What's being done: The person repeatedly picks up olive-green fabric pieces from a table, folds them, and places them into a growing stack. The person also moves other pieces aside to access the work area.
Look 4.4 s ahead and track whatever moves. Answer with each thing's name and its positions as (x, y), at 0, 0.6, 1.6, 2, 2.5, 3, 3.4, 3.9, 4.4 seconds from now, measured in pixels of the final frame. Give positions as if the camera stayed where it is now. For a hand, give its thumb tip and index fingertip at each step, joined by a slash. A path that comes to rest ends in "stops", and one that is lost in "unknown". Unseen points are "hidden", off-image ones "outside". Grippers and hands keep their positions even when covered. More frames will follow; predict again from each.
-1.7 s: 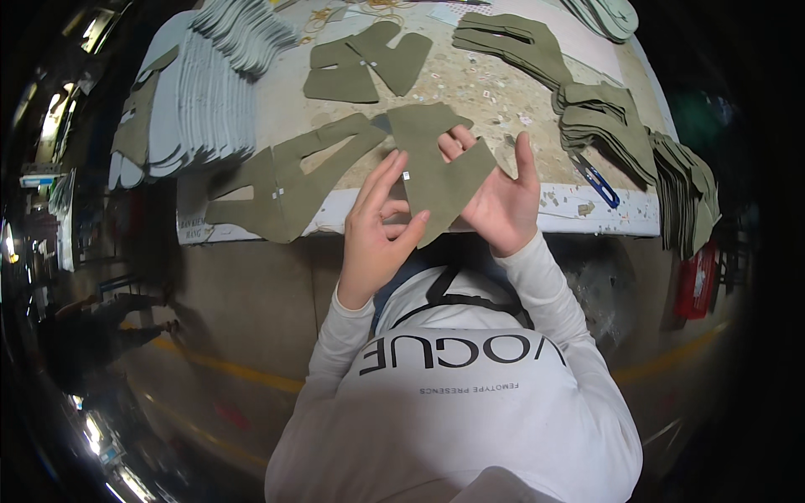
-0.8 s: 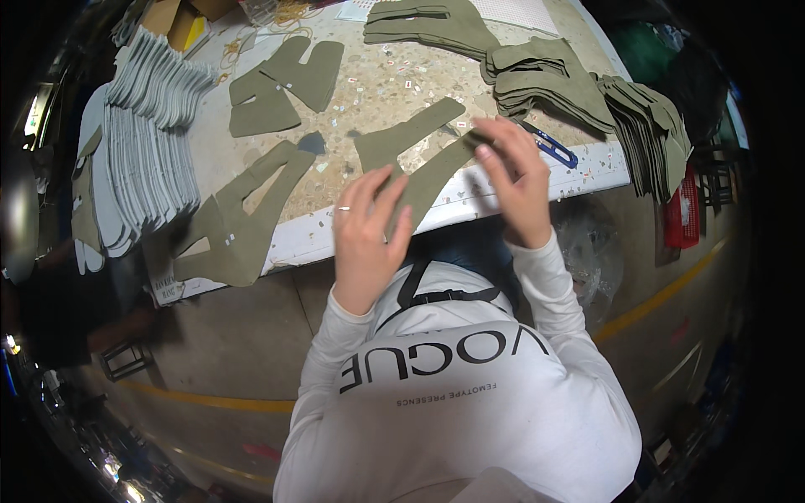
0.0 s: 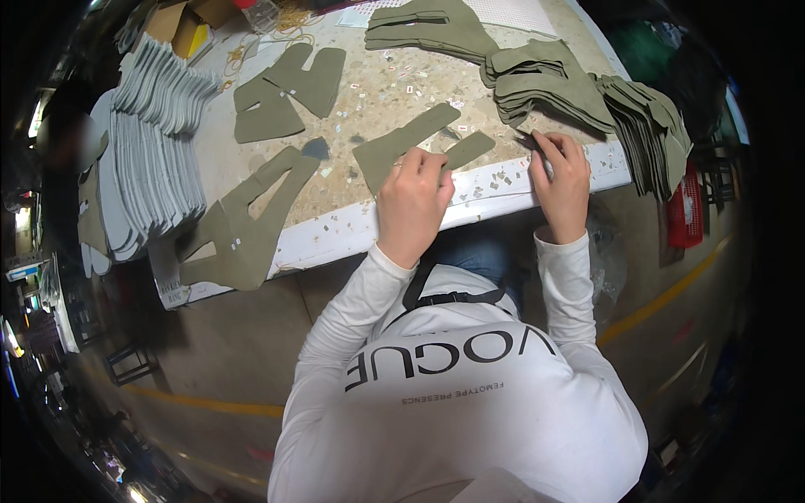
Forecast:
blue thread snips: (538, 146) (415, 164) (393, 173) (396, 174) (544, 123) (542, 139) stops
long forked olive fabric piece: (400, 148) (381, 176) (371, 160) (369, 163) (406, 158) (422, 152) (410, 172) (410, 151) (416, 167)
left hand: (447, 178)/(442, 156) (357, 173)/(363, 158) (359, 180)/(362, 170) (363, 184)/(360, 170) (403, 171)/(362, 161) (412, 175)/(395, 186) (384, 173)/(364, 150) (398, 192)/(375, 141) (341, 208)/(332, 182)
right hand: (536, 157)/(535, 133) (398, 176)/(403, 162) (377, 182)/(401, 182) (380, 181)/(400, 186) (529, 123)/(530, 103) (449, 181)/(463, 169) (426, 186)/(406, 171) (502, 97)/(437, 81) (526, 102)/(499, 74)

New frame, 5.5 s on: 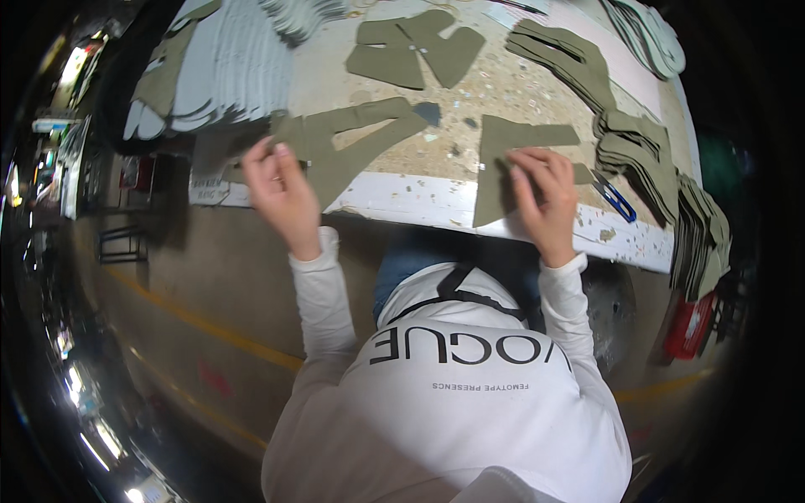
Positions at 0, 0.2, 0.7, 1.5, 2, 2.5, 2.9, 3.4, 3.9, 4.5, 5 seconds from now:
long forked olive fabric piece: (503, 163) (511, 160) (516, 180) (515, 179) (516, 190) (522, 183) (521, 183) (510, 191) stops
long forked olive fabric piece: (283, 161) (377, 142) (457, 172) (454, 176) (455, 175) (456, 170) (449, 169) (455, 181) stops
left hand: (279, 148)/(276, 141) (433, 157)/(437, 146) (471, 245)/(478, 210) (372, 186)/(358, 175) (466, 226)/(471, 185) (490, 242)/(501, 187) (496, 241)/(502, 185) (360, 56)/(342, 47) (362, 67)/(347, 57) (359, 67)/(346, 57) (379, 47)/(382, 29)
right hand: (516, 174)/(514, 156) (484, 224)/(486, 193) (512, 245)/(510, 224) (469, 249)/(455, 225) (545, 228)/(540, 202) (571, 144)/(578, 125) (565, 136)/(574, 136) (474, 37)/(482, 29) (471, 50)/(469, 33) stops

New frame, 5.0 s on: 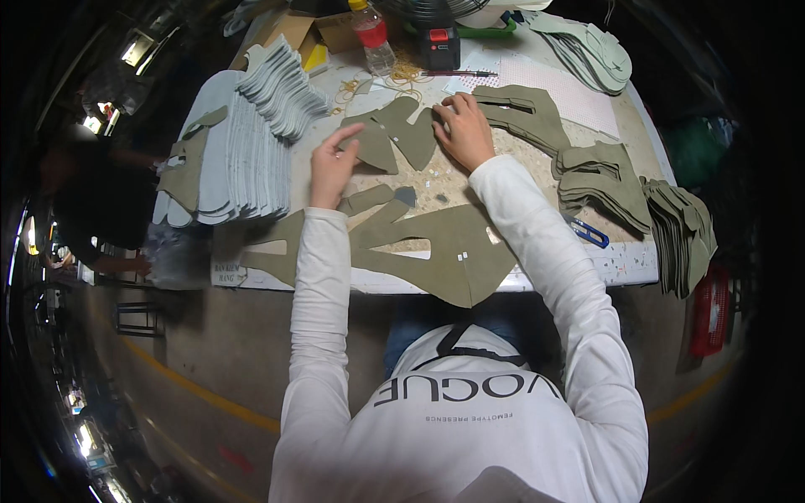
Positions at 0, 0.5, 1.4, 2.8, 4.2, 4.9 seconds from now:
long forked olive fabric piece: (484, 251) (484, 251) (484, 251) (497, 241) (374, 266) (397, 272)
long forked olive fabric piece: (435, 251) (435, 251) (435, 251) (427, 247) (436, 280) (501, 264)
short notched olive fabric piece: (370, 143) (311, 233) (429, 233) (441, 245) (438, 257) (520, 242)
short notched olive fabric piece: (410, 131) (412, 126) (483, 226) (485, 230) (369, 245) (389, 250)
left hand: (359, 141)/(360, 124) (268, 227)/(274, 203) (436, 271)/(425, 241) (437, 253)/(445, 237) (359, 275)/(356, 237) (371, 272)/(367, 244)
right hand: (437, 125)/(437, 110) (413, 128)/(409, 122) (499, 263)/(501, 235) (505, 288)/(499, 263) (462, 290)/(460, 234) (536, 227)/(519, 204)

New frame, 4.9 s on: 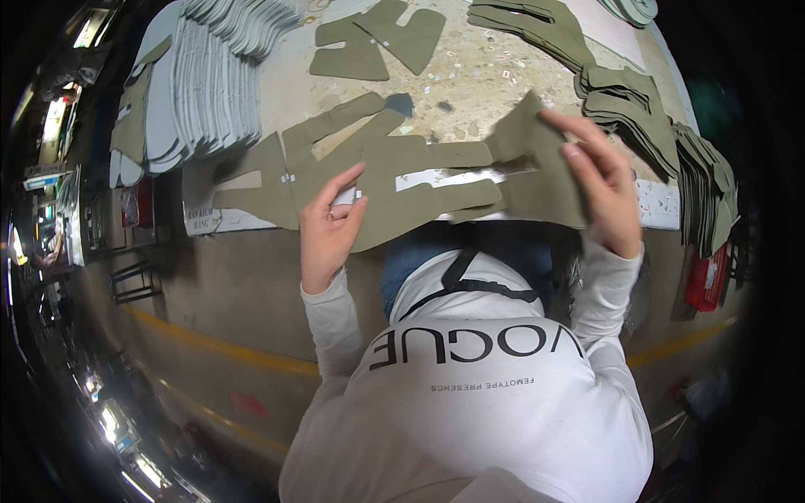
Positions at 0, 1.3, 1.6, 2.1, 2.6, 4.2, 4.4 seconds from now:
long forked olive fabric piece: (392, 195) (327, 195) (417, 182) (435, 175) (434, 180) hidden hidden
long forked olive fabric piece: (522, 189) (515, 174) (511, 174) (525, 182) (558, 172) hidden hidden
short notched olive fabric piece: (543, 163) (534, 163) (528, 167) (535, 169) (573, 159) (646, 113) (637, 112)
short notched olive fabric piece: (382, 170) (313, 168) (412, 142) (426, 152) (424, 157) hidden hidden
left hand: (362, 197)/(355, 164) (305, 207)/(290, 160) (385, 180)/(394, 109) (408, 185)/(414, 144) (407, 193)/(406, 154) (318, 179)/(317, 147) (304, 182)/(304, 157)
right hand: (565, 148)/(544, 119) (564, 160)/(560, 130) (559, 192)/(558, 161) (567, 184)/(567, 151) (593, 161)/(586, 125) (669, 115)/(658, 89) (664, 129)/(661, 104)

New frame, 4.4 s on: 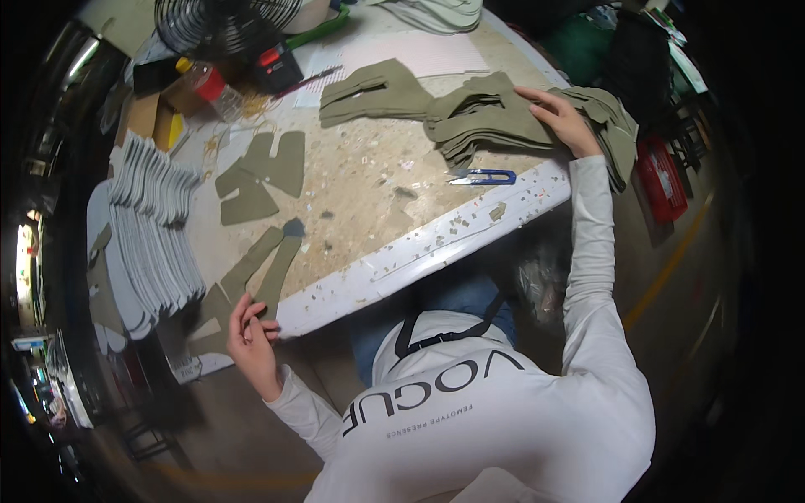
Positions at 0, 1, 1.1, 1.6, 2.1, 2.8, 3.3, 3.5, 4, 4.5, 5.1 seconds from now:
long forked olive fabric piece: (248, 292) (244, 301) (243, 301) (329, 270) (382, 245) (378, 243) (377, 237) (376, 238) (381, 246) (389, 241) (390, 240)
left hand: (252, 315)/(244, 295) (252, 313)/(236, 306) (253, 313)/(235, 302) (337, 294)/(298, 247) (376, 277)/(356, 235) (395, 285)/(346, 221) (397, 285)/(351, 224) (397, 285)/(353, 224) (235, 322)/(232, 315) (252, 335)/(235, 337) (246, 326)/(238, 328)
right hand: (529, 109)/(517, 88) (394, 271)/(372, 259) (379, 289)/(356, 279) (375, 197)/(325, 216) (456, 162)/(415, 155) (394, 244)/(389, 195) (397, 280)/(389, 223) (398, 288)/(389, 235) (413, 232)/(398, 186) (388, 228)/(369, 194) (391, 227)/(374, 197)

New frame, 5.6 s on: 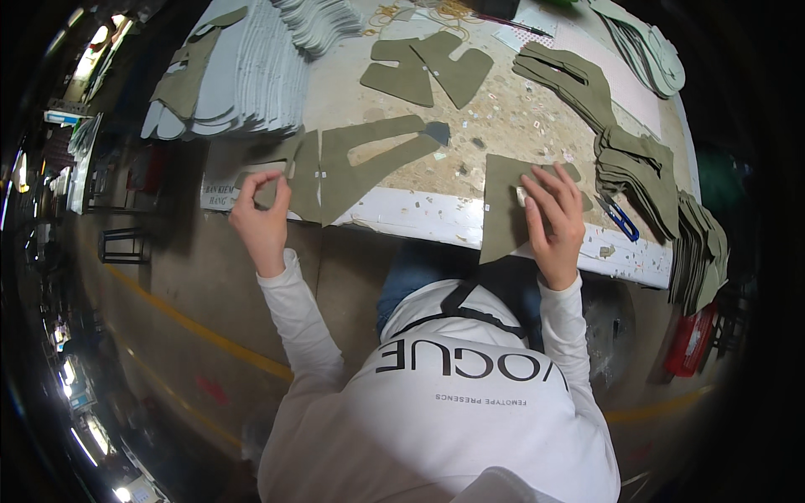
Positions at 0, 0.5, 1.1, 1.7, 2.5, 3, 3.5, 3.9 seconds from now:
long forked olive fabric piece: (509, 205) (514, 199) (515, 205) (526, 217) stops
long forked olive fabric piece: (284, 174) (447, 183) (455, 198) stops
short notched olive fabric piece: (399, 73) (399, 73) (399, 73) (399, 74) (400, 73) (377, 66) (420, 154) (452, 199)
short notched olive fabric piece: (455, 69) (455, 69) (455, 69) (449, 68) (460, 58) (560, 154) (509, 194) (509, 200)
left hand: (284, 177)/(277, 172) (471, 238)/(479, 216) (451, 250)/(461, 231) (383, 85)/(357, 69) (370, 67)/(365, 67) (368, 52)/(351, 43) (407, 172)/(397, 134) (445, 247)/(444, 212)
right hand: (529, 201)/(524, 180) (497, 270)/(498, 224) (503, 265)/(502, 233) (473, 69)/(482, 51) (469, 56)/(460, 37) (566, 176)/(568, 132) (509, 248)/(521, 208) (502, 259)/(520, 220)

